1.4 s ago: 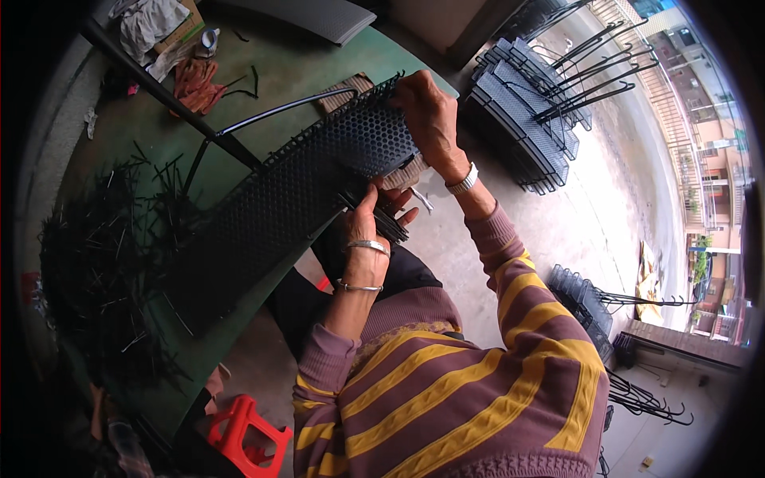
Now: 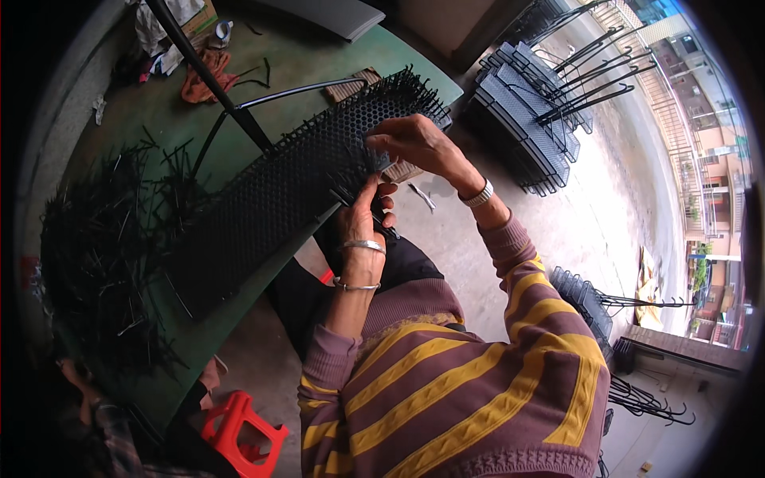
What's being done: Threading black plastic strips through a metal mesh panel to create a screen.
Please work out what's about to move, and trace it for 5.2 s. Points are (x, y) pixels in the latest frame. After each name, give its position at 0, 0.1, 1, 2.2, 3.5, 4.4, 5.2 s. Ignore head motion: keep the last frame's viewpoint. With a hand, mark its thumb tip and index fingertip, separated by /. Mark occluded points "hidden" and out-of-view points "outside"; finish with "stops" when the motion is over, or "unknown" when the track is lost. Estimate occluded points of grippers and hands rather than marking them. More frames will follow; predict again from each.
bundle of black plastic strips: (363, 191) (365, 194) (371, 205) (366, 197) (367, 200) (371, 203) (362, 200)
single black plastic strip: hidden hidden hidden hidden (382, 161) (375, 94) (369, 89)
right hand: (380, 136)/(375, 124) (377, 152)/(376, 151) (411, 79)/(412, 81) (381, 85)/(382, 81) (388, 128)/(383, 134) (386, 84)/(388, 83) (381, 95)/(376, 85)

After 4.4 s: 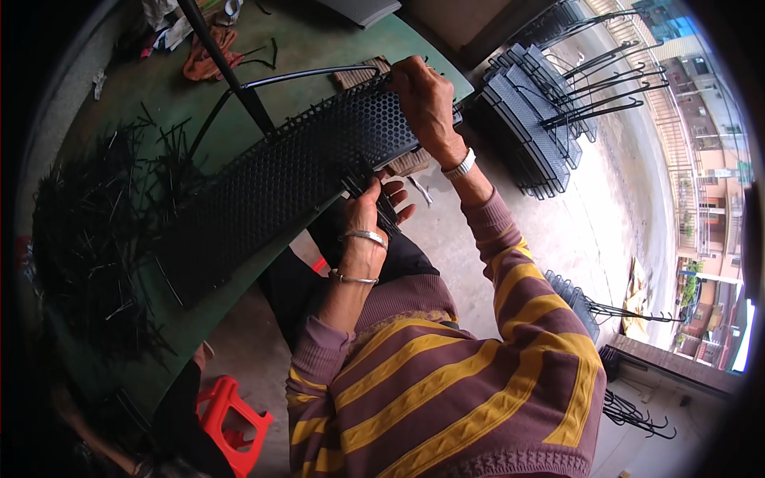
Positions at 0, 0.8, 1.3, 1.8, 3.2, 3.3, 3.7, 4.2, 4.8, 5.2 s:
single black plastic strip: hidden hidden hidden (382, 176) (380, 76) stops
right hand: (397, 74)/(400, 73) (391, 84)/(386, 74) (377, 142)/(373, 143) (380, 144)/(382, 151) (392, 68)/(398, 68) (390, 67)/(397, 66) (383, 66)/(387, 67) stops

